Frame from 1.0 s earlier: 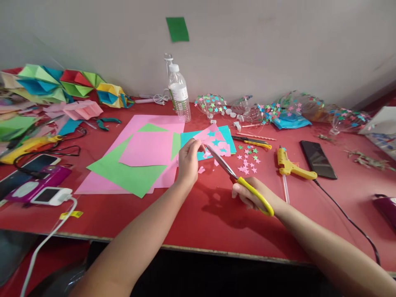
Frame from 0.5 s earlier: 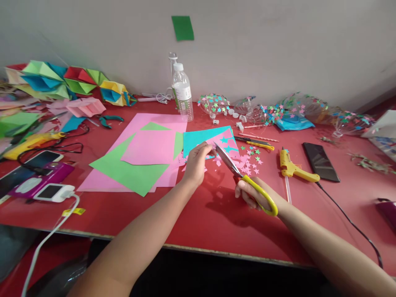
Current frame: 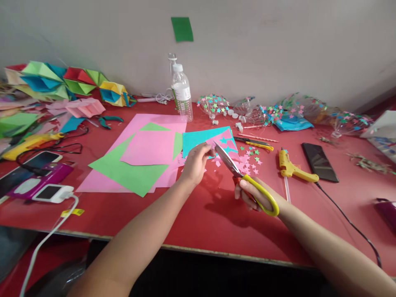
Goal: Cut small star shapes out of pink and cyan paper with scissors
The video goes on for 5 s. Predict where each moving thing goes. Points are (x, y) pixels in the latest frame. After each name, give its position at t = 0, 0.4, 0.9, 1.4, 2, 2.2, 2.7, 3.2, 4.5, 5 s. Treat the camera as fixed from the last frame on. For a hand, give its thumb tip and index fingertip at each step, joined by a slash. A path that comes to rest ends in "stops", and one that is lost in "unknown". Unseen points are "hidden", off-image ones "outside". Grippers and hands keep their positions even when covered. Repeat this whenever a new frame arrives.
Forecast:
pink paper with star cutouts: (223, 144) (223, 145) (224, 147) (225, 146) (226, 146) (226, 146) (227, 148) (215, 154) (215, 156) (224, 147)
left hand: (210, 145)/(212, 154) (210, 146)/(214, 156) (212, 147)/(214, 158) (212, 148)/(214, 158) (212, 149)/(213, 158) (211, 149)/(213, 158) (215, 148)/(215, 154) (205, 143)/(207, 146) (208, 144)/(207, 151) (216, 146)/(218, 155)
right hand: (239, 180)/(238, 200) (239, 181)/(239, 200) (239, 180)/(240, 199) (235, 181)/(236, 201) (231, 179)/(240, 200) (231, 180)/(241, 200) (229, 180)/(240, 198) (230, 181)/(239, 197) (232, 182)/(241, 199) (233, 178)/(239, 195)

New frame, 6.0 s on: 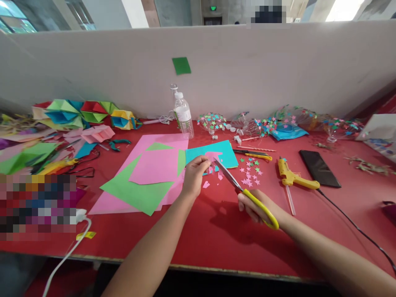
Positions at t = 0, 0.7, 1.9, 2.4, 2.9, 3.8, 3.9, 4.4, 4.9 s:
pink paper with star cutouts: (213, 162) (213, 163) (213, 164) (214, 164) (214, 162) (214, 162) (218, 163) (219, 164) (219, 171)

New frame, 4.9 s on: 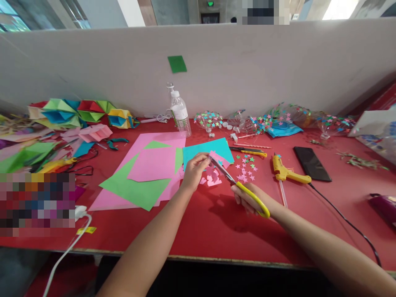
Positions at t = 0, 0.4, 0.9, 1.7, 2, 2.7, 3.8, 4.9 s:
yellow-handled scissors: (238, 184) (237, 183) (246, 171) (242, 182) (245, 173) (247, 170) (246, 171) (250, 172)
pink paper with star cutouts: (215, 167) (211, 173) (225, 185) (226, 206) (231, 193) (184, 181) (181, 180) (139, 190)
left hand: (210, 159)/(210, 166) (209, 159)/(210, 166) (222, 169)/(221, 176) (244, 167)/(232, 172) (231, 179)/(228, 177) (181, 168)/(181, 170) (200, 172)/(199, 171) (212, 167)/(212, 163)
right hand: (228, 186)/(239, 203) (228, 185)/(238, 200) (236, 182)/(243, 189) (233, 194)/(238, 195) (235, 183)/(238, 187) (236, 178)/(236, 184) stops

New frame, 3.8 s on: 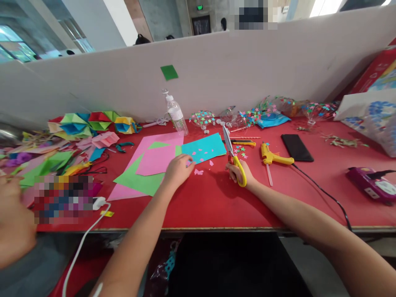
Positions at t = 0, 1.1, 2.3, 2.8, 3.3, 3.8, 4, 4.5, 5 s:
yellow-handled scissors: (235, 158) (238, 159) (255, 144) (262, 138) (232, 162) stops
pink paper with star cutouts: (179, 170) (144, 182) stops
cyan paper sheet: (204, 149) (200, 151) (218, 146) (214, 136) (192, 123) (193, 125) (195, 126) (199, 125) (208, 127)
left hand: (196, 163)/(196, 163) (207, 159)/(207, 157) (209, 154)/(207, 149) (207, 152)/(206, 156) (196, 144)/(196, 148) (196, 145)/(196, 148) (197, 145)/(197, 148) (200, 145)/(199, 148) (205, 149)/(206, 155)
right hand: (226, 165)/(228, 169) (228, 165)/(229, 171) (241, 153)/(247, 157) (250, 140)/(248, 149) (224, 169)/(237, 178) (224, 170)/(236, 177) (223, 170)/(236, 177) (223, 164)/(234, 177) (224, 163)/(232, 175)

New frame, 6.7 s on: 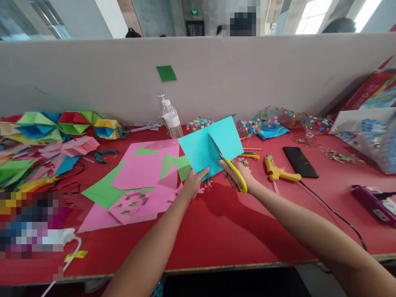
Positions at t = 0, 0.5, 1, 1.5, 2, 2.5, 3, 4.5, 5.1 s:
yellow-handled scissors: (226, 162) (223, 156) (229, 158) (246, 171) (237, 190) (235, 189) (231, 192) (254, 163) (255, 162)
cyan paper sheet: (211, 148) (214, 146) (219, 148) (229, 162) (221, 185) (217, 210) (217, 210) (222, 171) (200, 158)
cyan paper half-sheet: hidden hidden hidden hidden hidden (225, 166) (161, 146) (156, 161) (156, 161)
left hand: (212, 167)/(211, 175) (212, 167)/(210, 174) (218, 171)/(220, 177) (189, 154)/(204, 158) (208, 163)/(203, 171) (209, 164)/(204, 173) (160, 155)/(164, 158) (219, 183)/(216, 183) (204, 169)/(200, 164)
right hand: (217, 160)/(226, 177) (213, 157)/(226, 170) (220, 161)/(234, 169) (246, 187)/(255, 194) (242, 203)/(253, 205) (231, 201)/(247, 202) (240, 203)/(243, 205) (242, 169)/(245, 178) (241, 172)/(245, 180)

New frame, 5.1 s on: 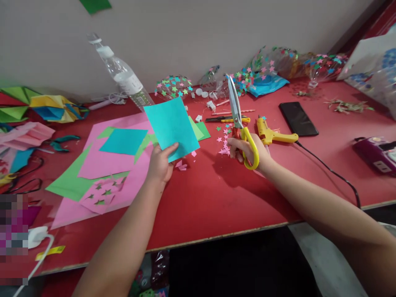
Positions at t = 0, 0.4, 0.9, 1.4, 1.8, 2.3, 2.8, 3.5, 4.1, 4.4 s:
yellow-handled scissors: (241, 126) (235, 132) (253, 122) (252, 122) (244, 127) (234, 136) (219, 148) (233, 145) (226, 153) (226, 154)
cyan paper sheet: (172, 130) (207, 144) (224, 136) (220, 136) (215, 143) (210, 154) (191, 148) (205, 176) (178, 150) (179, 150)
small pink paper scrap: (155, 176) (155, 176) (155, 176) (135, 173) stops
left hand: (180, 143)/(176, 138) (206, 163)/(205, 165) (212, 170)/(213, 153) (176, 176)/(168, 166) (178, 167)/(178, 154) (205, 149)/(210, 148) (191, 146)/(188, 143) (204, 164)/(210, 160) (171, 137)/(171, 134) (172, 138)/(171, 135)
right hand: (225, 141)/(231, 149) (224, 146)/(233, 151) (236, 134)/(245, 144) (234, 136)/(242, 146) (230, 142)/(238, 148) (222, 151)/(232, 155) (224, 155)/(233, 155) (221, 156)/(232, 157) (216, 161)/(236, 162) (215, 162)/(236, 165)

